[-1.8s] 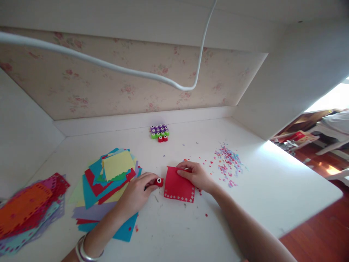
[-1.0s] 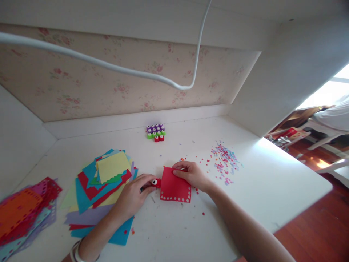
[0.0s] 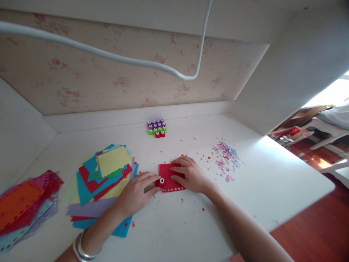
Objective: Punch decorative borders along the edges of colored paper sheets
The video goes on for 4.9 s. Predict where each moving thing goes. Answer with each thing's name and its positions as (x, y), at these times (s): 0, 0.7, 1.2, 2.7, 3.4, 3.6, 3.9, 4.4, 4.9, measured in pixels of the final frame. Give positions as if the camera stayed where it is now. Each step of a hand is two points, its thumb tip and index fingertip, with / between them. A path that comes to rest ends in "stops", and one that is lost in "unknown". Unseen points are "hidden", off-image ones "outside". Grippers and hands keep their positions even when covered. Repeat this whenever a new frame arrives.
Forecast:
red paper sheet with punched border: (171, 178) (172, 179) (172, 178) (174, 179) (174, 179) (173, 179) (174, 177) (177, 174) (174, 177)
small red craft punch: (161, 182) (162, 180) (161, 180) (174, 165) (197, 146) (202, 143) stops
small red craft punch: (158, 135) (158, 135) (158, 135) (158, 135) (158, 135) (158, 135) (158, 134) (151, 155) (154, 176)
left hand: (158, 187)/(162, 178) (163, 178)/(166, 178) (167, 182)/(163, 179) (163, 180)/(164, 169) (159, 161)/(163, 159) (154, 143)/(158, 136) (152, 142)/(161, 134) (153, 157)/(155, 155) (154, 179)/(156, 171)
right hand: (173, 176)/(169, 171) (173, 177)/(169, 172) (173, 177)/(169, 172) (177, 166)/(174, 161) (194, 148)/(193, 144) (178, 167)/(176, 156) (177, 167)/(175, 159) (182, 162)/(180, 162) (177, 164)/(175, 164)

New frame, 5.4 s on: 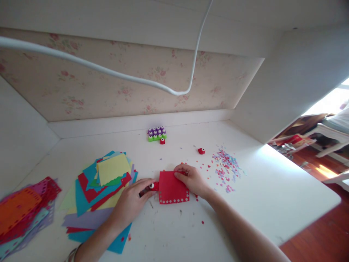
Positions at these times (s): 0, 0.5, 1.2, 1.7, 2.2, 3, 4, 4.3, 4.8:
left hand: (154, 190)/(156, 181) (155, 191)/(158, 182) (156, 193)/(160, 183) (157, 194)/(160, 184) (155, 192)/(158, 185) (156, 193)/(158, 186) (160, 186)/(163, 187) (162, 187)/(159, 189) (165, 189)/(160, 189)
right hand: (176, 173)/(174, 174) (177, 173)/(175, 174) (177, 173)/(175, 173) (177, 173)/(174, 173) (173, 190)/(167, 181) (173, 190)/(168, 182) stops

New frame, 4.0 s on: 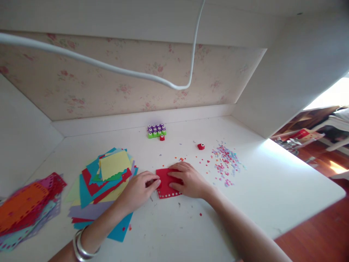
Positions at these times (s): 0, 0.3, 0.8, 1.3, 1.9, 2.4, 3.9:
red paper sheet with punched border: (168, 183) (169, 184) (169, 184) (169, 183) (172, 183) (172, 183) (178, 175)
small red craft punch: (158, 182) (157, 182) (158, 183) (149, 181) (176, 165) (198, 146) (197, 146)
small red craft punch: (162, 138) (162, 138) (162, 138) (162, 138) (162, 138) (163, 138) (149, 171)
left hand: (159, 180)/(161, 181) (161, 182)/(158, 183) (163, 183)/(158, 183) (151, 182)/(152, 179) (170, 167)/(173, 158) (162, 145)/(164, 141) (152, 172)/(155, 168)
right hand: (172, 184)/(167, 177) (172, 184)/(167, 178) (172, 184)/(168, 178) (173, 184)/(168, 177) (180, 164)/(176, 160) (198, 146)/(198, 145) (180, 163)/(179, 161)

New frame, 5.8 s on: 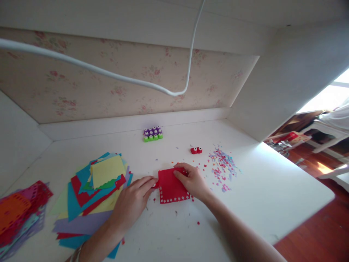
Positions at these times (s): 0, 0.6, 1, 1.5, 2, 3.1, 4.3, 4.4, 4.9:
small red craft punch: (155, 184) (155, 184) (155, 183) (156, 184) (158, 184) (158, 185) (149, 185) (146, 185) (161, 184)
left hand: (150, 188)/(158, 180) (154, 188)/(157, 179) (154, 188)/(157, 179) (154, 187)/(159, 179) (156, 188)/(160, 177) (156, 183)/(159, 179) (152, 179)/(151, 182) (149, 180)/(149, 182) (158, 187)/(161, 171)
right hand: (177, 172)/(174, 169) (178, 170)/(175, 167) (178, 170)/(175, 167) (177, 172)/(174, 169) (174, 178)/(168, 169) (171, 184)/(166, 179) (172, 185)/(166, 181) (172, 185)/(166, 181) (166, 190)/(159, 184)

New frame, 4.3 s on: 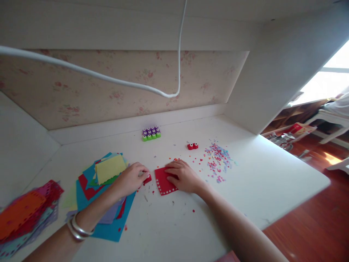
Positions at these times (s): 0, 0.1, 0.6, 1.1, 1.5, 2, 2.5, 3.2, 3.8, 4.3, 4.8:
small red craft punch: (147, 178) (144, 178) (157, 176) (201, 144) stops
small green craft punch: (145, 138) (145, 138) (145, 138) (145, 138) (145, 138) (145, 138) (143, 139) (149, 175) (151, 177) stops
left hand: (150, 173)/(150, 177) (147, 174)/(148, 176) (155, 180)/(158, 166) (156, 178)/(159, 172) (155, 178)/(159, 175) (143, 148)/(146, 144) (137, 147)/(146, 141) (148, 178)/(151, 171) (150, 181)/(153, 173) stops
right hand: (169, 178)/(163, 175) (169, 178)/(163, 175) (161, 181)/(154, 176) (203, 142)/(203, 141) (202, 142)/(199, 141) (176, 164)/(173, 160) (176, 167)/(173, 167) (172, 165)/(171, 166) stops

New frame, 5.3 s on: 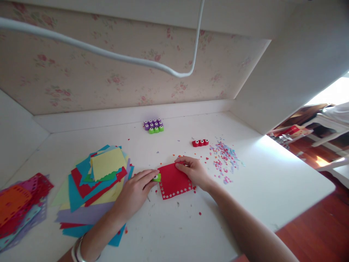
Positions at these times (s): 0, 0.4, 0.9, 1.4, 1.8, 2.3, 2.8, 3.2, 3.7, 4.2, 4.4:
small green craft punch: (157, 178) (157, 178) (157, 178) (157, 177) (158, 179) (158, 178) (159, 179) (160, 179) (158, 180) (147, 177) (147, 177)
left hand: (156, 182)/(160, 172) (156, 184)/(158, 171) (156, 182)/(158, 173) (156, 182)/(158, 173) (158, 173)/(161, 174) (158, 172)/(160, 174) (159, 174)/(162, 176) (160, 174)/(161, 177) (160, 178)/(157, 177) (151, 172)/(149, 175) (148, 180)/(150, 173)
right hand: (177, 165)/(175, 164) (175, 175)/(169, 167) (174, 179)/(167, 174) (173, 180)/(168, 175) (174, 180)/(169, 175) (174, 181)/(169, 176) (174, 180)/(169, 175) (174, 181)/(169, 176) (174, 181)/(169, 177) (176, 180)/(170, 176) (175, 178)/(169, 173)

